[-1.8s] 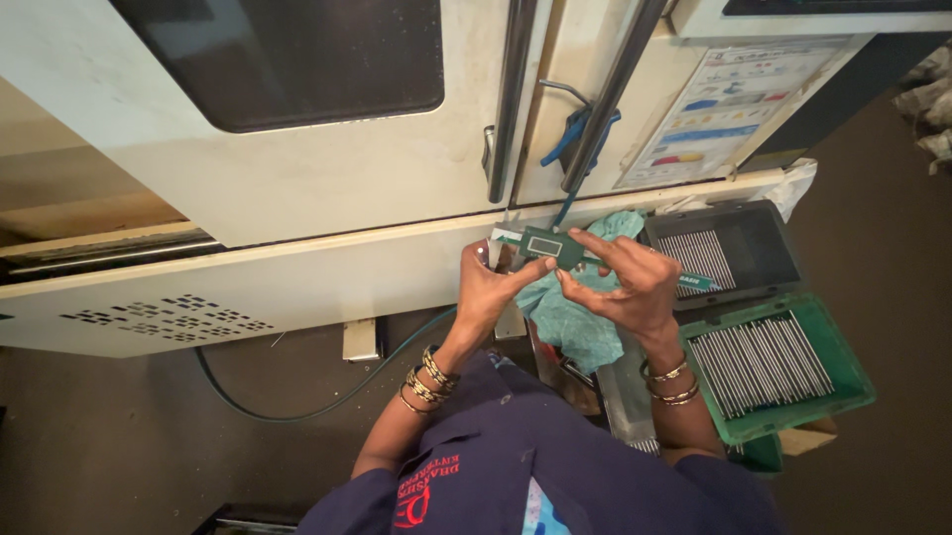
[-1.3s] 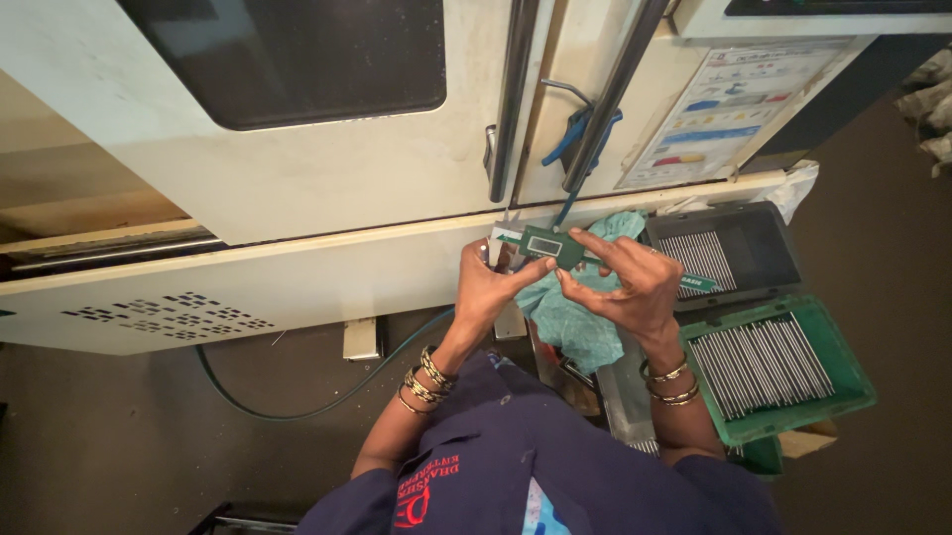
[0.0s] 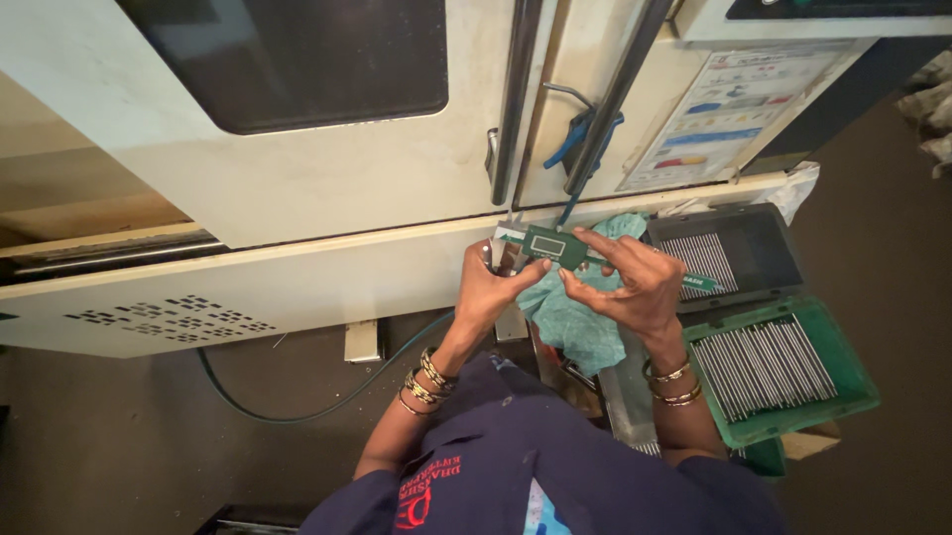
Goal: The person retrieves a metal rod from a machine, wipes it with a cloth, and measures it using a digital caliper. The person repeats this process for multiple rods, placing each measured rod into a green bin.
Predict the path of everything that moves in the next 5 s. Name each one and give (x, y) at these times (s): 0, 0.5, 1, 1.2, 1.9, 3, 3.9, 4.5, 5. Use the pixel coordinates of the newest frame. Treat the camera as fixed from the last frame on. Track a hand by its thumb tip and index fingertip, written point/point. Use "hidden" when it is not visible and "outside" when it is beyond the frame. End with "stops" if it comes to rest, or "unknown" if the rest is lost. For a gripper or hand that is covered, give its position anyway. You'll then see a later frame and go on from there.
green digital caliper: (555, 247) (554, 248) (556, 246) (557, 246) (554, 247) (555, 246) (582, 234) (580, 240) (576, 241)
thin metal rod: (486, 251) (484, 252) (487, 250) (488, 250) (484, 251) (486, 252) (522, 264) stops
left hand: (547, 262)/(538, 260) (544, 256)/(534, 258) (543, 258)/(534, 262) (551, 262)/(541, 255) (552, 261)/(542, 253) (551, 263)/(543, 256) (525, 265)/(547, 253) (530, 269)/(550, 263) (515, 268)/(541, 274)
right hand: (566, 268)/(580, 229) (565, 268)/(579, 229) (566, 266)/(581, 229) (567, 266)/(580, 228) (566, 268)/(577, 229) (562, 266)/(578, 225) (578, 259)/(599, 218) (581, 275)/(600, 225) (593, 274)/(598, 230)

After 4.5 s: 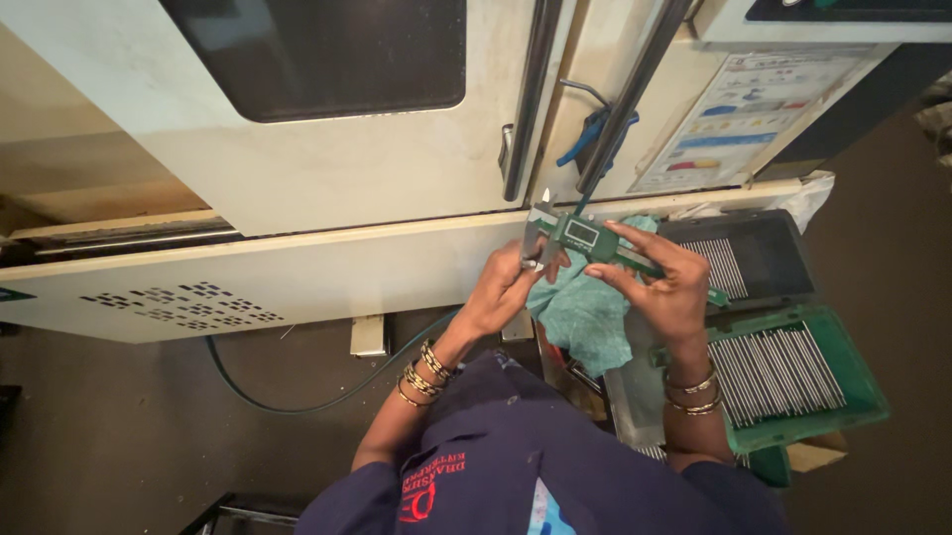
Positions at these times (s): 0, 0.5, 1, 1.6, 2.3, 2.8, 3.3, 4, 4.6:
left hand: (540, 265)/(560, 259) (525, 262)/(551, 270) (520, 262)/(558, 266) (511, 271)/(545, 267) (510, 269)/(546, 263) (510, 270)/(538, 272) (508, 268)/(536, 271) (510, 262)/(538, 266) (542, 270)/(543, 266)
right hand: (591, 272)/(611, 223) (603, 272)/(609, 228) (606, 268)/(619, 223) (606, 279)/(625, 239) (602, 278)/(619, 237) (600, 281)/(620, 238) (600, 277)/(617, 236) (600, 275)/(617, 231) (610, 261)/(632, 223)

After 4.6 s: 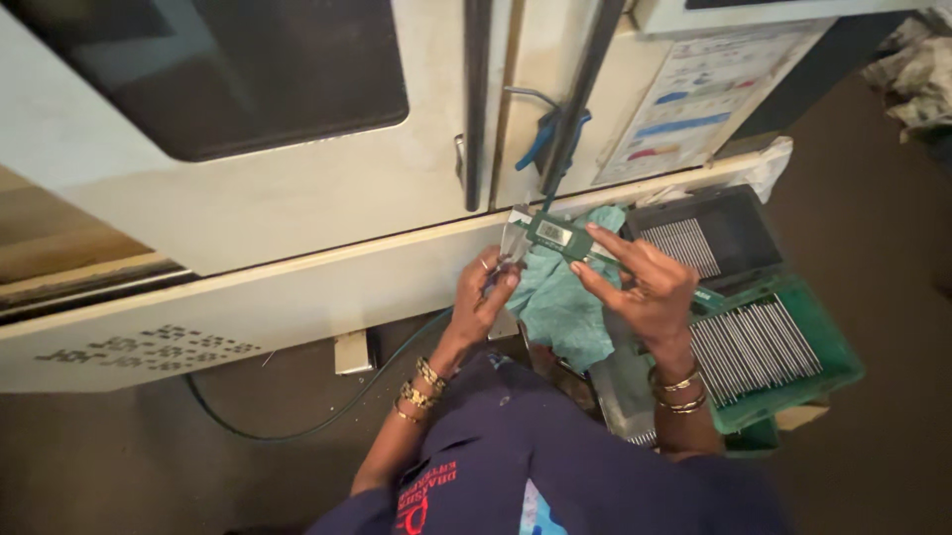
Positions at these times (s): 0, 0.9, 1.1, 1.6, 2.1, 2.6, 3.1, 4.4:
green digital caliper: (562, 238) (565, 291) (575, 292) (735, 272) (718, 269) (694, 262) (689, 250) (697, 253)
thin metal rod: (498, 272) (531, 275) (535, 281) (559, 300) (650, 264) (631, 259) (590, 245) (582, 240)
left hand: (514, 277)/(515, 272) (535, 244)/(547, 245) (536, 250)/(550, 252) (569, 254)/(580, 262) (679, 264)/(667, 273) (650, 258)/(647, 260) (617, 235)/(615, 256) (617, 224)/(622, 238)
right hand: (580, 263)/(597, 223) (568, 315)/(583, 276) (572, 310)/(587, 280) (721, 280)/(754, 264) (707, 280)/(736, 257) (688, 277)/(714, 253) (687, 263)/(713, 240) (696, 265)/(726, 240)

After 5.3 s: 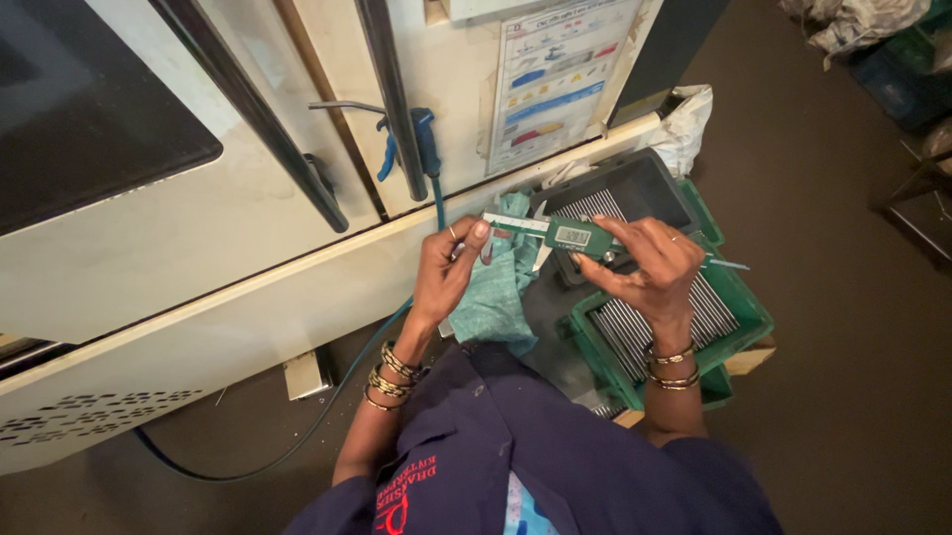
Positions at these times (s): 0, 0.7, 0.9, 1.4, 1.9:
green digital caliper: (579, 238) (573, 237) (569, 238) (563, 239) (559, 237)
thin metal rod: (460, 248) (472, 256) (483, 262) stops
left hand: (486, 226)/(505, 234) (500, 233)/(508, 239) (512, 239)/(518, 242) stops
right hand: (581, 249)/(601, 220) (575, 250)/(593, 218) (571, 251)/(586, 219) (565, 249)/(580, 217) (563, 248)/(577, 217)

